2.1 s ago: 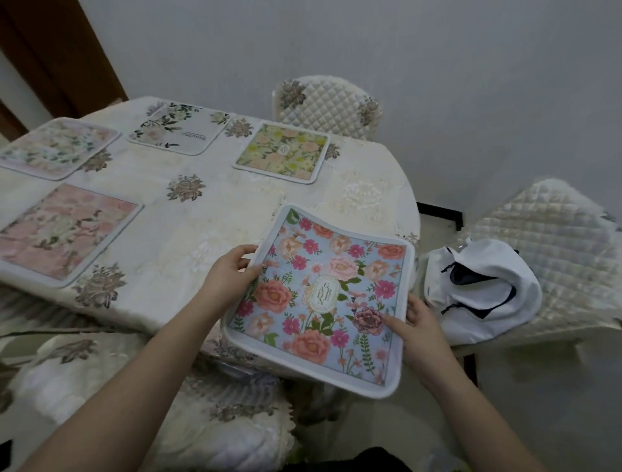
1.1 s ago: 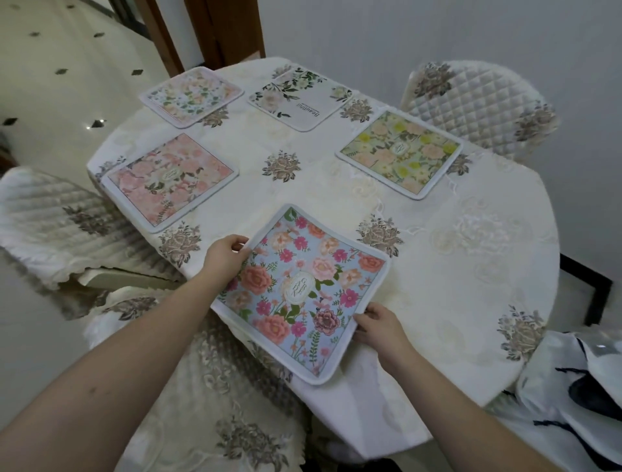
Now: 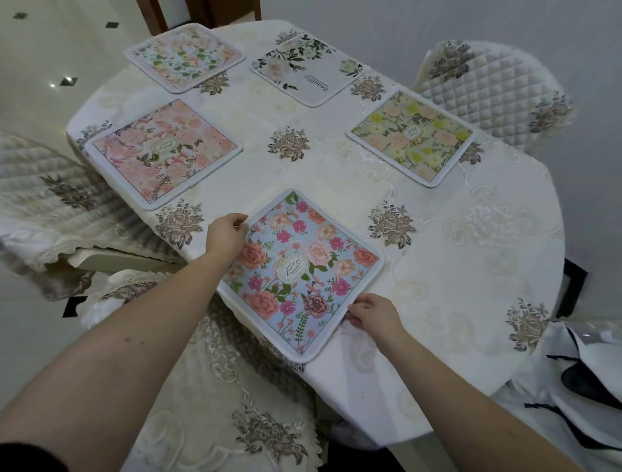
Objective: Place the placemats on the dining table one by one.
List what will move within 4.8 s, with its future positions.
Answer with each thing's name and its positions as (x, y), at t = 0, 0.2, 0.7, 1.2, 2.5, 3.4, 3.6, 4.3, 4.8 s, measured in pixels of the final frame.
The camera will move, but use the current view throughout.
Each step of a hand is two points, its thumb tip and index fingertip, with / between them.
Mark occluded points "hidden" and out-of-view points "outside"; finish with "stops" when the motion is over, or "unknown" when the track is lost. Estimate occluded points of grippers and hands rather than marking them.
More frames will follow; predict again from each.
left hand: (244, 224)/(242, 217) (242, 223)/(240, 216) (245, 230)/(240, 216) (314, 300)/(303, 278) (282, 294)/(268, 285) (251, 252)/(234, 239) (241, 255)/(224, 239) (240, 276)/(203, 275) (242, 274)/(208, 271)
right hand: (350, 309)/(348, 304) (348, 308)/(346, 302) (355, 312)/(351, 307) (330, 293)/(320, 278) (339, 251)/(331, 232) (256, 238)/(245, 222) (276, 216)/(270, 196) (308, 207)/(301, 194) (311, 206)/(307, 193)

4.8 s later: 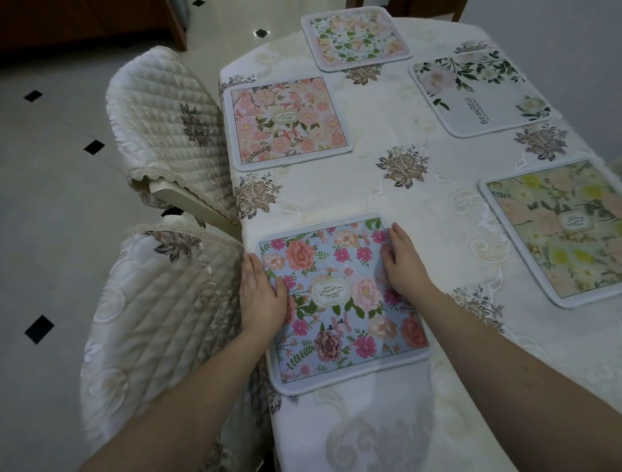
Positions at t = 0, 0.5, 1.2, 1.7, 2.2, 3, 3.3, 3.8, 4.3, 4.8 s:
left hand: (277, 274)/(250, 253) (320, 285)/(312, 257) (313, 290)/(304, 256) (282, 310)/(268, 279) (252, 415)/(232, 327) outside outside outside outside outside
right hand: (385, 246)/(391, 228) (326, 273)/(324, 249) (382, 269)/(388, 244) (395, 305)/(406, 271) (359, 342)/(370, 292) outside outside outside outside outside

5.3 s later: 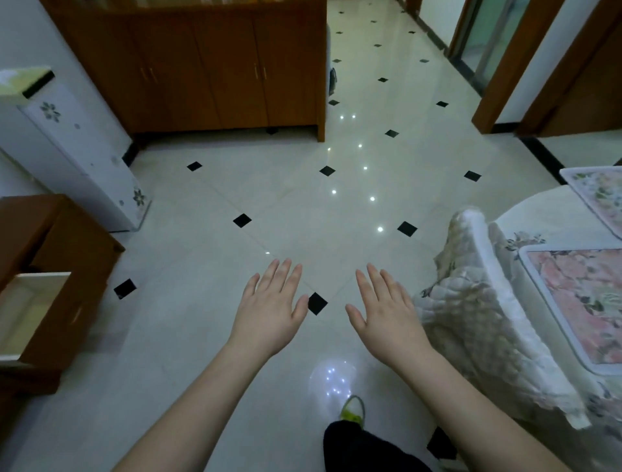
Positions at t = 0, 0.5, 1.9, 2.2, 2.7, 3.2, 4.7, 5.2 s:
left hand: (304, 295)/(298, 260) (353, 205)/(344, 191) (450, 102)/(449, 104) (465, 100)/(468, 96) (497, 75)/(503, 75) (551, 93)/(562, 95) outside outside
right hand: (351, 303)/(360, 269) (378, 213)/(387, 201) (459, 110)/(472, 108) (475, 102)/(485, 107) (507, 86)/(520, 94) (556, 101)/(573, 108) outside outside

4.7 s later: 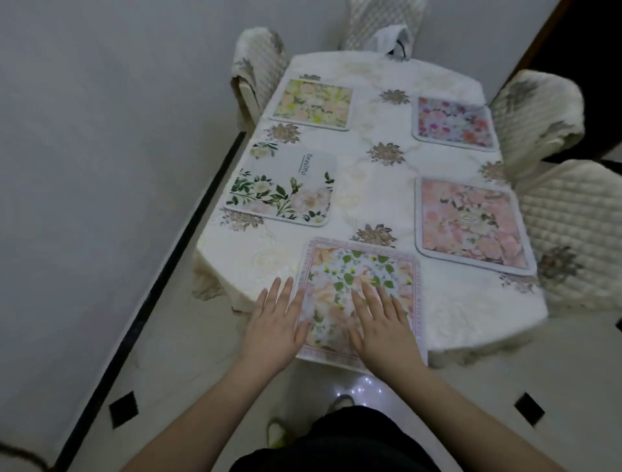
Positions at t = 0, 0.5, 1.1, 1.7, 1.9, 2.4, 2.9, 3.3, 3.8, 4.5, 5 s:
pink-bordered placemat with peach flowers and green leaves: (360, 300) (360, 300) (360, 300) (360, 302) (358, 305) (375, 307) (467, 377) outside outside outside outside
left hand: (303, 322)/(296, 297) (322, 308)/(322, 285) (329, 294)/(318, 273) (309, 283)/(294, 257) (308, 284)/(306, 266) (325, 279)/(329, 250) (421, 309)/(427, 281) (579, 456)/(595, 424) outside outside outside
right hand: (352, 328)/(360, 306) (385, 306)/(392, 277) (393, 312)/(408, 287) (415, 299)/(435, 287) (411, 305)/(431, 291) (436, 327)/(462, 310) (547, 442)/(583, 434) outside outside outside outside

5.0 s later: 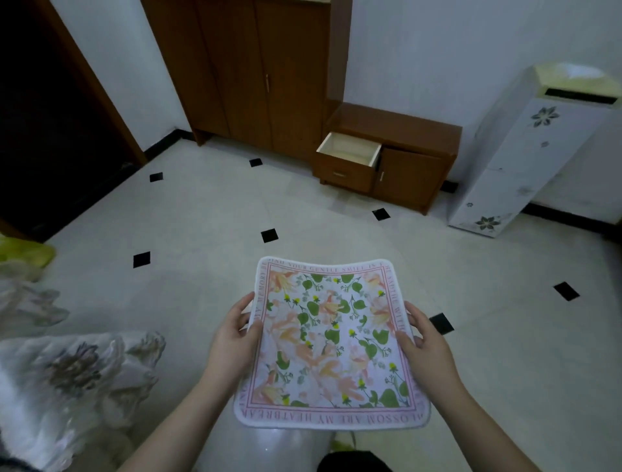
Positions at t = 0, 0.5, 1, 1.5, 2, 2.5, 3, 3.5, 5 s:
pink-bordered placemat with peach flowers and green leaves: (329, 340) (271, 263) (182, 222) (144, 180) (67, 174) outside outside outside outside
left hand: (260, 319)/(257, 293) (209, 270)/(199, 250) (122, 235)/(110, 220) (92, 194)/(76, 188) (15, 195)/outside outside outside outside outside
right hand: (399, 331)/(400, 304) (321, 237)/(319, 219) (229, 195)/(222, 179) (180, 156)/(172, 148) (102, 148)/(90, 141) outside outside outside outside

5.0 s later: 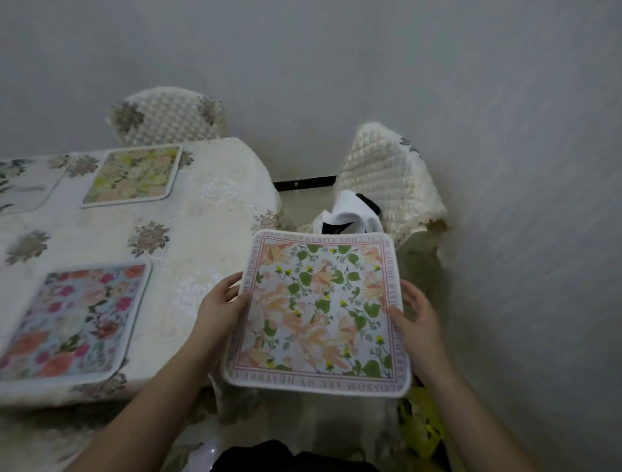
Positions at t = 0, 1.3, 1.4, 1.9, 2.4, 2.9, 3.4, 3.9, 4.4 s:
pink-bordered placemat with peach flowers and green leaves: (319, 308) (213, 226) (212, 221) (210, 217) (210, 220) (209, 217) (209, 218) (218, 224) (222, 225)
left hand: (249, 287)/(248, 271) (166, 229)/(161, 221) (167, 223)/(162, 218) (162, 218)/(161, 216) (163, 226)/(161, 224) (145, 223)/(148, 221) (125, 231)/(127, 227) (165, 235)/(152, 230) (173, 238)/(159, 237)
right hand: (386, 302)/(396, 280) (259, 211)/(261, 207) (260, 208)/(261, 206) (258, 210)/(258, 209) (260, 213)/(261, 210) (260, 200)/(257, 199) (204, 196)/(200, 198) (163, 223)/(153, 221) (168, 233)/(160, 229)

